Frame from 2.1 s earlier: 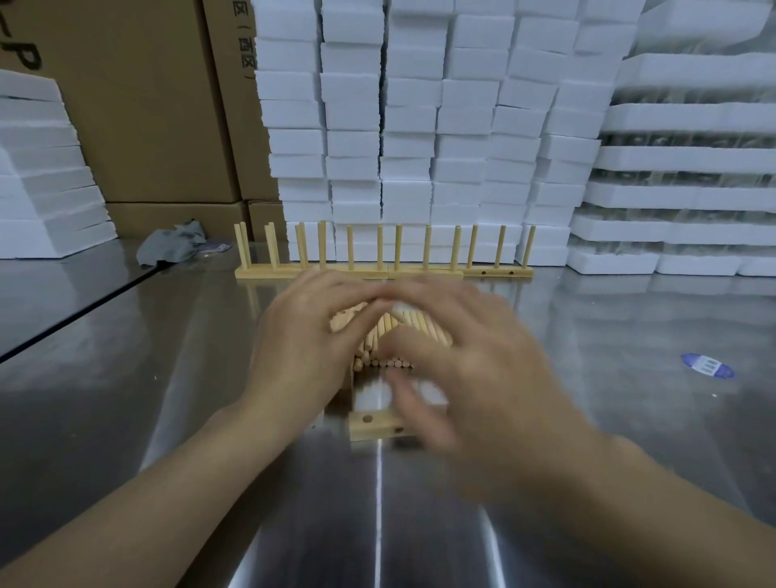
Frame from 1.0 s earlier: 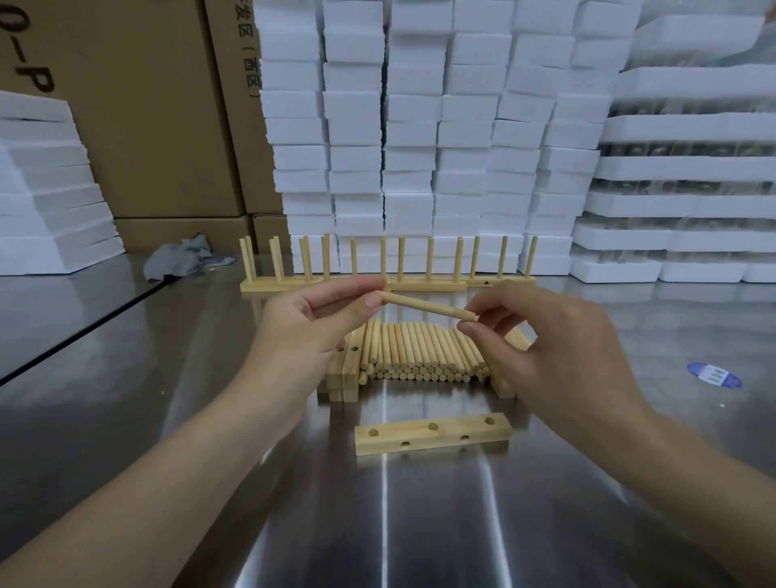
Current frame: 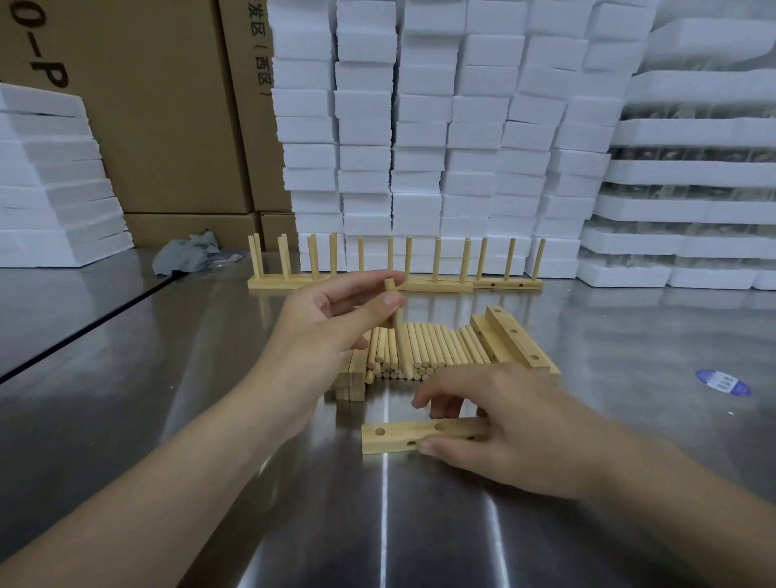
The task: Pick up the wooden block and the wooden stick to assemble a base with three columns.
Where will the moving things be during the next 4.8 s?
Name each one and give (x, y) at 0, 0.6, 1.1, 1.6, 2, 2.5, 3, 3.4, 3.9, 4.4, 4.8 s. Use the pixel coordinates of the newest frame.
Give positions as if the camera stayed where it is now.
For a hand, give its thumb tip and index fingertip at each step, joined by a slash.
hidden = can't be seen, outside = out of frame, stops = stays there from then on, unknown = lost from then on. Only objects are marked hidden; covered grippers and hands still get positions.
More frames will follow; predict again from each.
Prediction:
wooden block with holes: (436, 434) (463, 424) (462, 424) (463, 424) (463, 424) (448, 428) (447, 428) (446, 430) (445, 435) (458, 375) (400, 373)
round wooden stick: (399, 325) (414, 369) (412, 376) (414, 376) (415, 379) (417, 382) (417, 384) (418, 387) (418, 389) (512, 299) (477, 338)
left hand: (395, 296)/(397, 273) (418, 342)/(425, 316) (417, 351)/(430, 325) (411, 350)/(432, 328) (415, 364)/(428, 338) (431, 363)/(428, 344) (424, 363)/(435, 352) (432, 374)/(416, 366) (428, 374)/(431, 368) (460, 352)/(457, 313) (421, 307)/(455, 336)
right hand: (420, 440)/(410, 396) (452, 431)/(449, 412) (451, 430)/(448, 409) (453, 431)/(450, 412) (454, 429)/(448, 409) (405, 411)/(396, 406) (400, 411)/(426, 415) (402, 409)/(405, 417) (396, 416)/(411, 422) (468, 304)/(458, 303) (450, 330)/(460, 351)

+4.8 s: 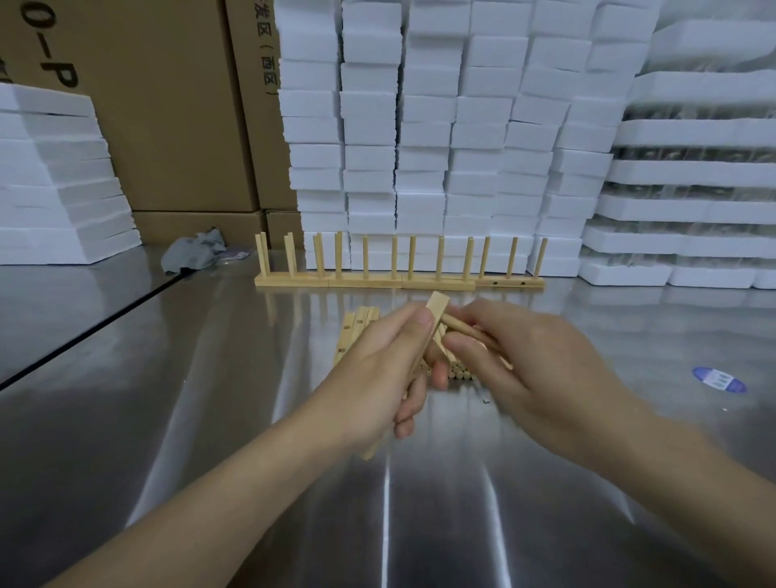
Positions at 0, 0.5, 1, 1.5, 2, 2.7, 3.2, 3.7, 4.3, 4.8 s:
wooden block with holes: (406, 370) (422, 360) (470, 371) (336, 321) (329, 331) (349, 342) (355, 351) (347, 344) (360, 347) (374, 353)
round wooden stick: (479, 337) (474, 342) (424, 289) (381, 244) (353, 246) (354, 241) (359, 249) (338, 240) (370, 243) (399, 253)
round wooden stick: hidden hidden hidden hidden hidden (447, 300) (446, 304) (433, 301) (430, 316) (429, 312)
left hand: (426, 306)/(458, 334) (437, 326)/(461, 301) (491, 358)/(511, 280) (320, 257)/(352, 248) (317, 271)/(356, 275) (378, 286)/(397, 297) (395, 301)/(397, 306) (382, 301)/(386, 296) (366, 272)/(413, 295) (371, 277)/(417, 303)
right hand: (453, 329)/(463, 349) (455, 319)/(449, 379) (465, 380)/(473, 401) (488, 362)/(485, 321) (480, 374)/(478, 350) (500, 303)/(492, 293) (477, 315)/(478, 301) (474, 319)/(481, 306) (459, 332)/(443, 340) (449, 338)/(446, 338)

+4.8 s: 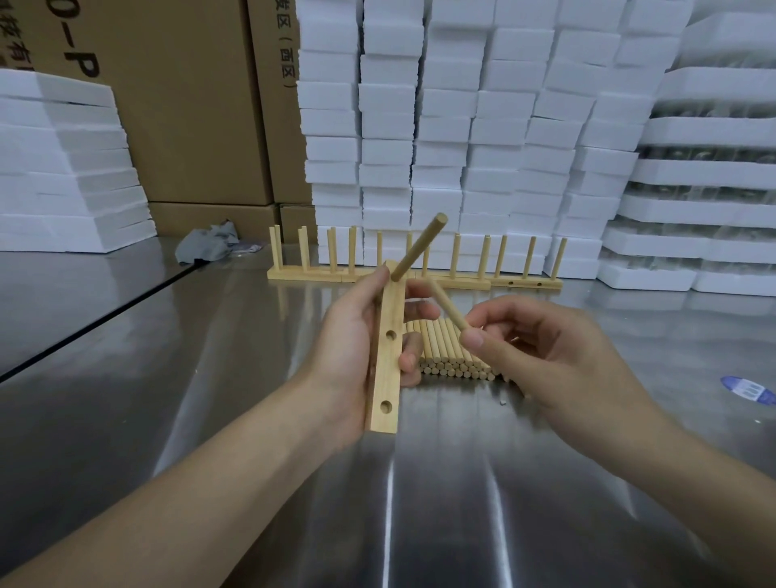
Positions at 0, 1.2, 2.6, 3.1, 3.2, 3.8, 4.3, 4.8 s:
wooden block with holes: (389, 348) (410, 365) (447, 347) (429, 409) (425, 400) (401, 344) (340, 336) (342, 331)
round wooden stick: (418, 246) (490, 299) (508, 328) (450, 326) (451, 319) (457, 269) (364, 254) (360, 247)
round wooden stick: (450, 307) (453, 364) hidden (454, 398) (455, 391) (459, 337) (385, 298) (377, 273)
left hand: (389, 270)/(436, 298) (422, 280)/(449, 320) (473, 296)/(480, 333) (429, 306)/(455, 324) unknown
right hand: (471, 335)/(467, 335) (445, 363)/(445, 382) unknown

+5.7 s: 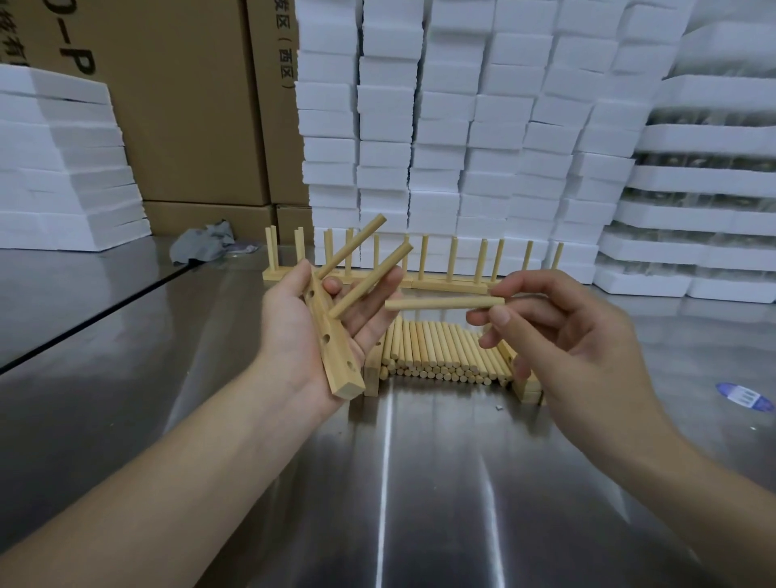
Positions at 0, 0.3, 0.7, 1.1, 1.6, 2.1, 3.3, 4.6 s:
wooden block with holes: (330, 333) (330, 332) (331, 329) (338, 330) (345, 338) (372, 358) (404, 321) (524, 291)
round wooden stick: (352, 246) (350, 244) (360, 239) (375, 248) (384, 260) (419, 265) (440, 227) (499, 261)
round wooden stick: (370, 280) (369, 279) (377, 281) (392, 298) (399, 307) (434, 334) (464, 294) (531, 265)
round wooden stick: (444, 303) (425, 327) (406, 355) (400, 364) (413, 376) (432, 418) (482, 351) (560, 267)
left hand: (312, 256)/(340, 280) (309, 252)/(333, 283) (314, 245)/(338, 280) (328, 243)/(349, 283) (338, 255)/(358, 294) (363, 250)/(390, 297) (384, 240)/(398, 281) (321, 286)/(341, 311)
right hand: (494, 311)/(497, 299) (477, 325)/(480, 306) (466, 344)/(463, 325) (463, 353)/(458, 336) (455, 371)/(441, 360) (415, 406)/(424, 443) (462, 355)/(471, 355) (564, 261)/(566, 279)

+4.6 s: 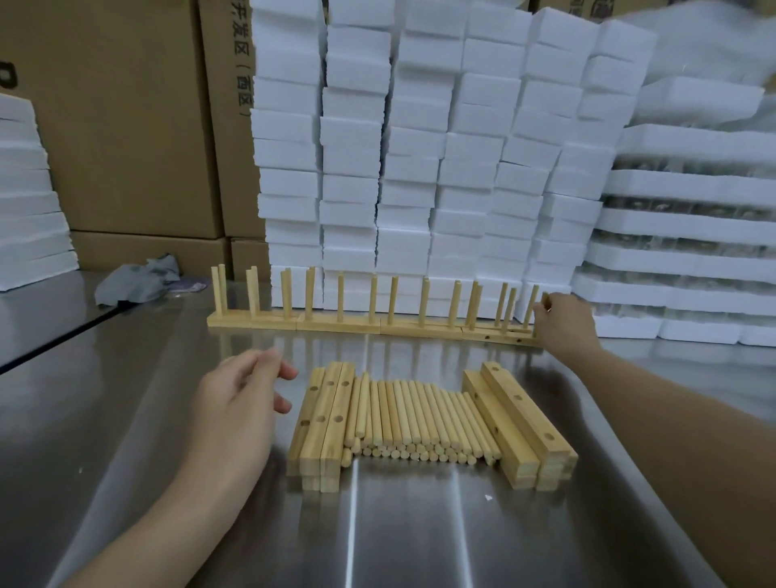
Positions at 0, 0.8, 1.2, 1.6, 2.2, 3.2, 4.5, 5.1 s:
wooden block with holes: (526, 411) (526, 411) (526, 411) (526, 411) (526, 411) (426, 547) (428, 560) (428, 560)
left hand: (271, 346)/(296, 376) (271, 350)/(298, 382) (268, 349)/(294, 373) (306, 370)/(315, 381) (305, 370)/(320, 390) (340, 385)/(340, 382) (401, 414)/(412, 393) (393, 381)/(393, 363)
right hand: (541, 304)/(543, 323) (543, 308)/(543, 316) (541, 310)/(552, 306) (536, 342)/(545, 365) (521, 423)/(583, 451) (497, 546)/(496, 505) (521, 432)/(515, 426) (499, 470)/(493, 440)

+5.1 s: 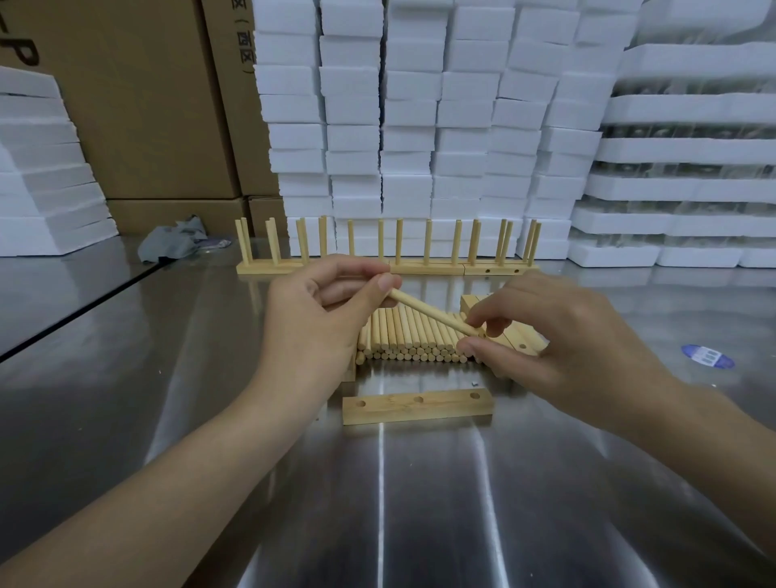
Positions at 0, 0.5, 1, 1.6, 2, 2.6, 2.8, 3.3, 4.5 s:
wooden block with holes: (417, 406) (417, 406) (417, 406) (443, 410) (462, 413) (467, 412) (467, 411) (468, 424) (519, 457)
round wooden stick: (433, 313) (441, 304) (430, 303) (411, 320) (419, 353) (418, 368) (414, 366) (424, 376) (455, 391)
left hand: (388, 283)/(388, 270) (405, 308)/(399, 275) (414, 302)/(413, 276) (405, 309)/(414, 293) (420, 349)/(425, 326) (417, 371)/(422, 345) (414, 370)/(428, 350) (427, 374)/(438, 368) (450, 451)/(429, 437)
right hand: (467, 338)/(469, 327) (486, 319)/(494, 307) (455, 346)/(470, 340) (484, 424)/(480, 404) (505, 424)/(500, 407) (510, 421)/(504, 406) (509, 420)/(502, 406) (441, 357)/(422, 324) (435, 402)/(455, 389)

